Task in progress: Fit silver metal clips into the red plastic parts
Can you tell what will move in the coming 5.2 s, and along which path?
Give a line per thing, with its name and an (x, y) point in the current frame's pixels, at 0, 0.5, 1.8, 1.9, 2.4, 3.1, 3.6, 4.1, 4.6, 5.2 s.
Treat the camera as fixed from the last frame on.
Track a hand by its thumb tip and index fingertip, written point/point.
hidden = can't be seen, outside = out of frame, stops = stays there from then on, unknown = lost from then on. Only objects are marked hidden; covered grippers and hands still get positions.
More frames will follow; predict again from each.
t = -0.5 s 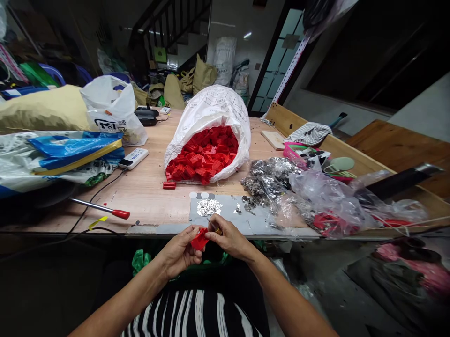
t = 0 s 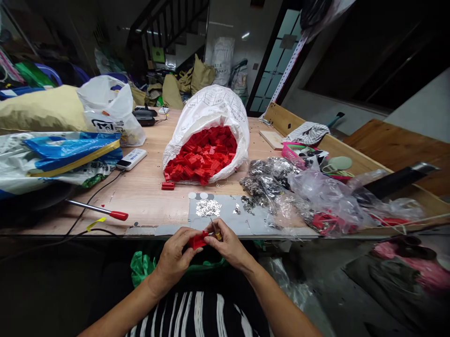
red plastic part: (199, 241) (198, 251) (190, 233) (190, 234) (191, 236) (192, 221) (193, 221) (193, 222) (215, 223) (234, 225)
small yellow-handled screwdriver: (216, 232) (216, 241) (207, 224) (205, 227) (207, 235) (207, 224) (205, 226) (206, 223) (223, 226) (244, 226)
left hand: (202, 248)/(206, 234) (198, 258)/(201, 244) (189, 233)/(190, 218) (189, 233)/(191, 218) (191, 236)/(194, 220) (197, 228)/(200, 214) (198, 228)/(201, 214) (197, 229)/(199, 216) (211, 218)/(211, 221) (229, 218)/(235, 219)
right hand: (206, 237)/(210, 232) (208, 253)/(207, 241) (201, 230)/(200, 233) (200, 233)/(199, 236) (201, 243)/(200, 244) (208, 227)/(202, 224) (207, 228)/(202, 228) (207, 227)/(201, 225) (223, 229)/(215, 217) (244, 229)/(236, 218)

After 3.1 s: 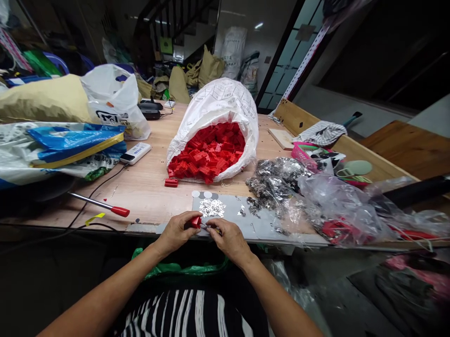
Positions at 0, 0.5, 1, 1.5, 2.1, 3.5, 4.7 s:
red plastic part: (195, 222) (196, 221) (196, 223) (219, 226) (239, 228) hidden hidden
small yellow-handled screwdriver: (210, 226) (207, 228) (209, 225) (227, 229) (249, 230) hidden (242, 203)
left hand: (199, 229)/(203, 215) (200, 229)/(204, 215) (200, 231)/(202, 217) (215, 221)/(215, 223) (234, 221)/(241, 222) (195, 265)/(198, 262) (180, 193)/(183, 188)
right hand: (211, 229)/(205, 225) (210, 229)/(205, 229) (210, 229)/(204, 226) (227, 233)/(219, 219) (250, 234)/(241, 221) (230, 261)/(226, 261) (238, 204)/(236, 204)

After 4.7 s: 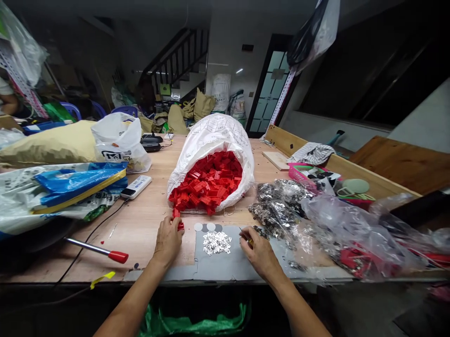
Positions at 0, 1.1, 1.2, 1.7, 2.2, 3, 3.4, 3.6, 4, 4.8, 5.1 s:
red plastic part: (178, 221) (198, 274) (199, 274) (202, 284) (203, 285) (201, 287) (204, 294) (204, 296) (206, 303) (197, 289) (195, 282)
small yellow-handled screwdriver: (246, 236) (220, 276) (221, 277) (219, 283) (230, 280) (226, 285) (226, 283) (226, 285) (224, 288) (236, 267) (231, 269)
left hand: (181, 228)/(183, 223) (201, 279)/(198, 257) (203, 284)/(198, 261) (203, 291)/(203, 273) (202, 293)/(201, 276) (203, 296)/(201, 277) (204, 302)/(204, 283) (205, 304)/(207, 285) (208, 312)/(212, 293) (199, 294)/(194, 277) (196, 289)/(192, 272)
right hand: (243, 238)/(240, 238) (218, 278)/(215, 279) (219, 280)/(216, 281) (213, 284)/(210, 289) (218, 282)/(218, 284) (214, 289)/(212, 289) (214, 287)/(220, 290) (213, 292)/(221, 290) (215, 303)/(221, 293) (222, 269)/(223, 268) (232, 241)/(229, 239)

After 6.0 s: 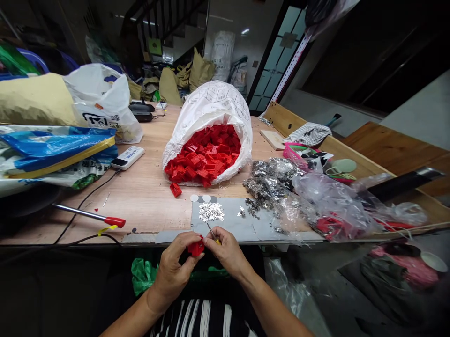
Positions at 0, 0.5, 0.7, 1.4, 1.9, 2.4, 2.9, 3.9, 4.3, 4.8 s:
red plastic part: (196, 247) (196, 244) (197, 243) (194, 231) (196, 230) (194, 228) (192, 229) (196, 231) (196, 230) (192, 233)
small yellow-handled screwdriver: (214, 237) (215, 237) (216, 239) (216, 237) (215, 239) (215, 231) (205, 224) (209, 236) (205, 237) (218, 235)
left hand: (198, 252)/(201, 240) (200, 252)/(202, 237) (201, 251)/(201, 235) (199, 238)/(200, 226) (198, 237)/(203, 222) (198, 236)/(198, 222) (196, 236)/(195, 223) (198, 238)/(204, 223) (195, 237)/(203, 225) (196, 236)/(196, 226)
right hand: (204, 238)/(209, 243) (204, 239)/(211, 246) (204, 239)/(212, 246) (214, 239)/(209, 235) (211, 240)/(206, 238) (209, 233)/(207, 232) (200, 230)/(203, 230) (212, 238)/(206, 237) (208, 237)/(205, 238) (219, 240)/(212, 234)

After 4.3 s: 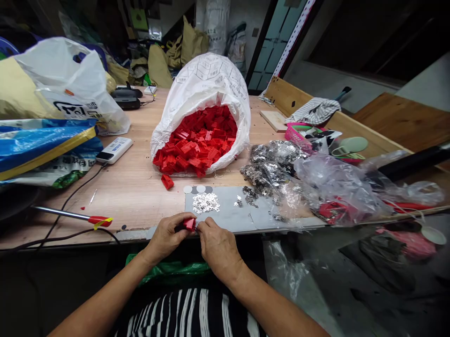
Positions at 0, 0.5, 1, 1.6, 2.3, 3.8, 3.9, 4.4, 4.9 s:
red plastic part: (189, 224) (183, 229) (188, 236) (185, 238) (186, 236) (190, 249) (193, 251) hidden hidden
small yellow-handled screwdriver: (199, 230) (211, 229) (201, 236) (235, 212) (239, 203) stops
left hand: (189, 230)/(196, 218) (187, 231)/(187, 221) (184, 229)/(189, 228) (188, 241)/(182, 224) (186, 241)/(185, 223) (189, 260)/(196, 232) (189, 262)/(200, 239) (190, 259)/(200, 240) (172, 184)/(167, 172)
right hand: (202, 230)/(199, 231) (212, 234)/(204, 228) (198, 242)/(188, 229) (231, 216)/(229, 212) (239, 205)/(238, 203) stops

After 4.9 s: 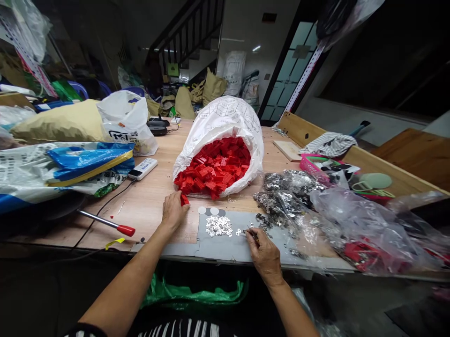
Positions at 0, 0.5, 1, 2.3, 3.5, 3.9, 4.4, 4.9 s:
red plastic part: (184, 200) (195, 231) (201, 245) (203, 261) (204, 267) stops
small yellow-handled screwdriver: (252, 234) (254, 238) (221, 252) (222, 266) (230, 260) (226, 264) (226, 263) (220, 256)
left hand: (187, 203)/(184, 192) (195, 238)/(198, 213) (211, 262)/(205, 234) (207, 268)/(207, 250) (208, 273)/(208, 258) (208, 276)/(213, 261) (211, 275)/(210, 259) (209, 277)/(206, 261)
right hand: (249, 234)/(248, 231) (247, 235)/(246, 235) (219, 253)/(216, 252) (217, 266)/(214, 268) (218, 261)/(222, 262) (213, 268)/(221, 266) (213, 265)/(221, 265) (214, 261)/(214, 260)

